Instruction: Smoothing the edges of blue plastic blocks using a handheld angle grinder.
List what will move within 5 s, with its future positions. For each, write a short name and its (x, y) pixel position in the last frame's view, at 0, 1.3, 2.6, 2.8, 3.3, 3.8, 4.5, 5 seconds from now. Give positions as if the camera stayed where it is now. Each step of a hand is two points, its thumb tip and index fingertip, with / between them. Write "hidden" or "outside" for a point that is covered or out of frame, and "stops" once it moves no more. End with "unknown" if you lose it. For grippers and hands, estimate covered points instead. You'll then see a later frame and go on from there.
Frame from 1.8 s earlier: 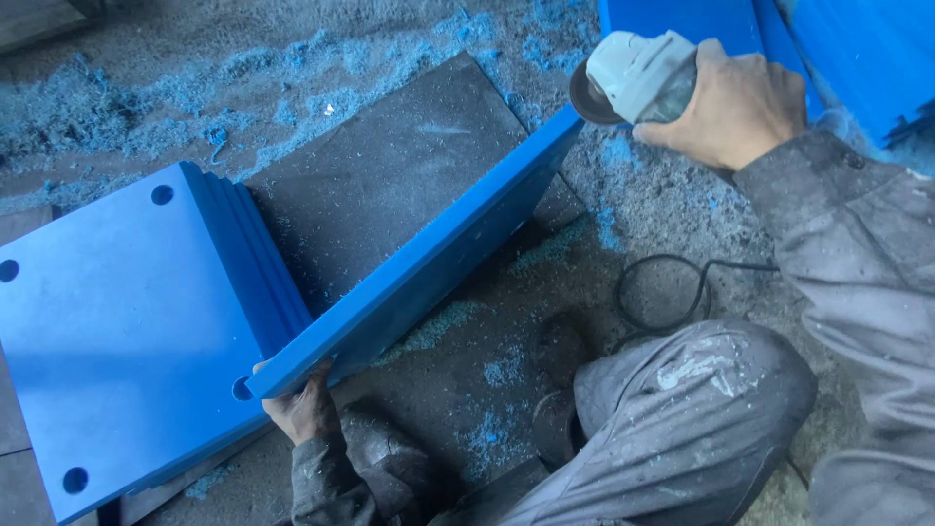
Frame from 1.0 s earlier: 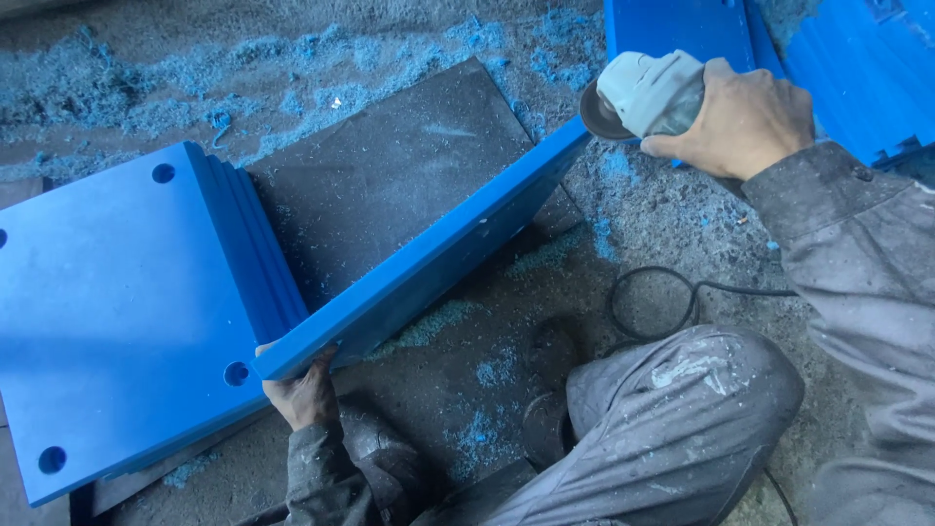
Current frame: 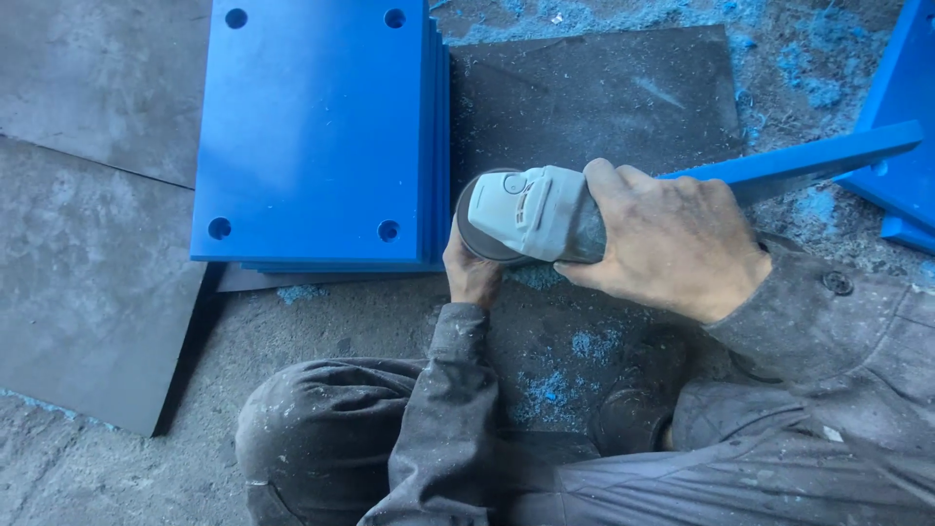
blue plastic block: (716, 183) (633, 223) (641, 218) (644, 208) (849, 186) (830, 163) (788, 208) (728, 218)
angle grinder: (570, 219) (569, 159) outside outside outside outside outside outside
left hand: (514, 236)/(486, 212) (504, 269)/(469, 244) (484, 246)/(456, 234) (511, 249)/(467, 234) (903, 137)/outside (725, 196)/(728, 109) (665, 250)/(625, 197) (615, 268)/(567, 204)
right hand: (569, 268)/(614, 196) (552, 198)/(578, 154) outside outside outside outside outside outside

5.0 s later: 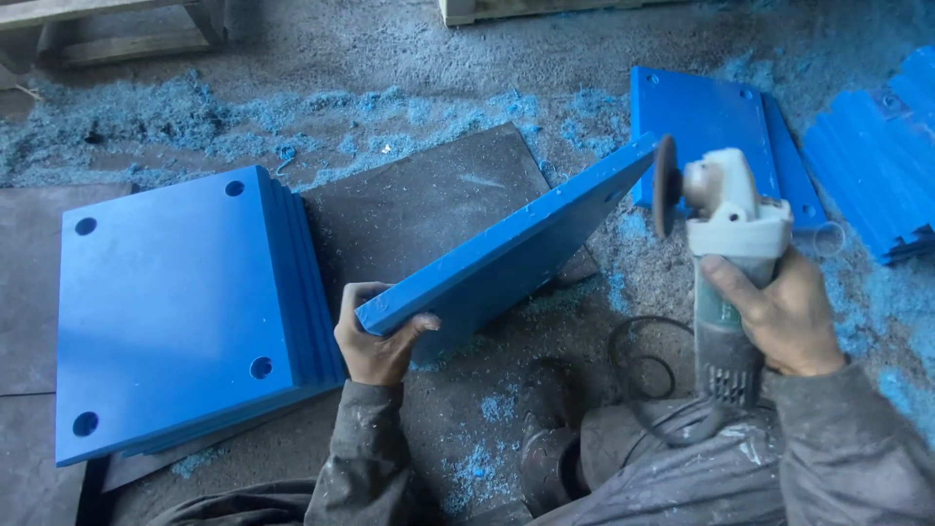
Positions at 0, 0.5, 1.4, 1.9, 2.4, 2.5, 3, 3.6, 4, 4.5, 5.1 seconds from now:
blue plastic block: (504, 256) (503, 275) (488, 282) (497, 273) (499, 260) (498, 262) (497, 252) (496, 255) (495, 259) (527, 200) (536, 206)
angle grinder: (726, 270) (645, 189) (589, 215) (632, 176) (723, 138) (708, 154) (733, 126) (735, 128) (616, 181) (460, 266) (486, 266)
left hand: (437, 325)/(387, 290) (440, 319)/(406, 303) (435, 322)/(401, 302) (432, 324)/(398, 307) (427, 321)/(394, 307) (427, 320)/(394, 307) (423, 317)/(390, 302) (424, 316)/(392, 304) (433, 305)/(399, 289) (434, 303)/(400, 272) (445, 305)/(418, 286)
right hand: (708, 267)/(724, 236) (635, 245)/(698, 181) (592, 257)/(651, 188) (625, 225)/(691, 165) (692, 195)/(773, 133) (692, 194)/(773, 132) (710, 173)/(792, 110) (707, 181)/(789, 119) (606, 245)/(668, 168) (472, 325)/(508, 245) (495, 333)/(533, 252)

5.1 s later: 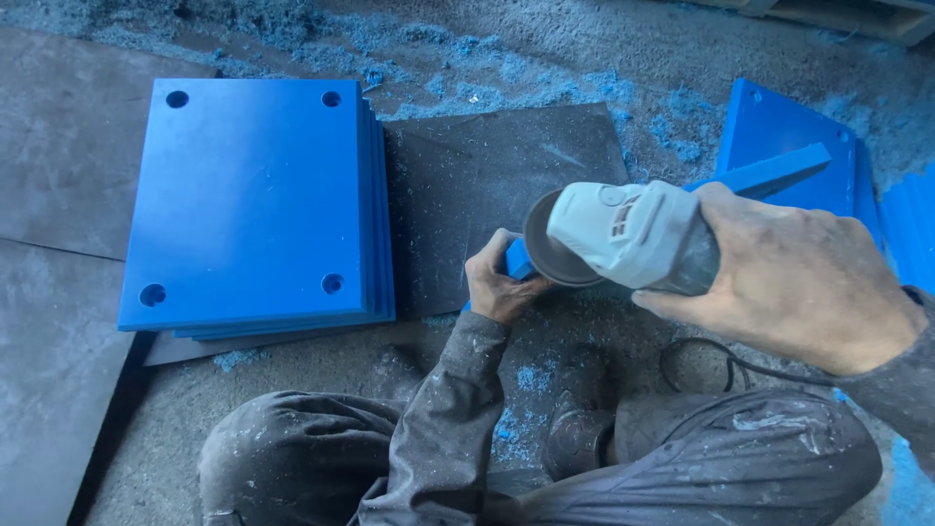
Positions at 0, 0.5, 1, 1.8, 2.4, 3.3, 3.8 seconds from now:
blue plastic block: (698, 190) (698, 179) (699, 189) (604, 239) (657, 218) (650, 228) (632, 234)
angle grinder: (657, 238) (655, 225) (696, 236) (743, 220) outside outside outside
left hand: (560, 268)/(532, 242) (556, 267)/(528, 241) (559, 276)/(527, 246) (549, 272)/(513, 250) (545, 289)/(516, 251) (553, 284)/(523, 258) (535, 274)/(515, 258)
right hand: (652, 309)/(716, 236) (645, 304)/(712, 227) (682, 301)/(743, 233) (726, 283)/(791, 216) (914, 196)/outside unknown

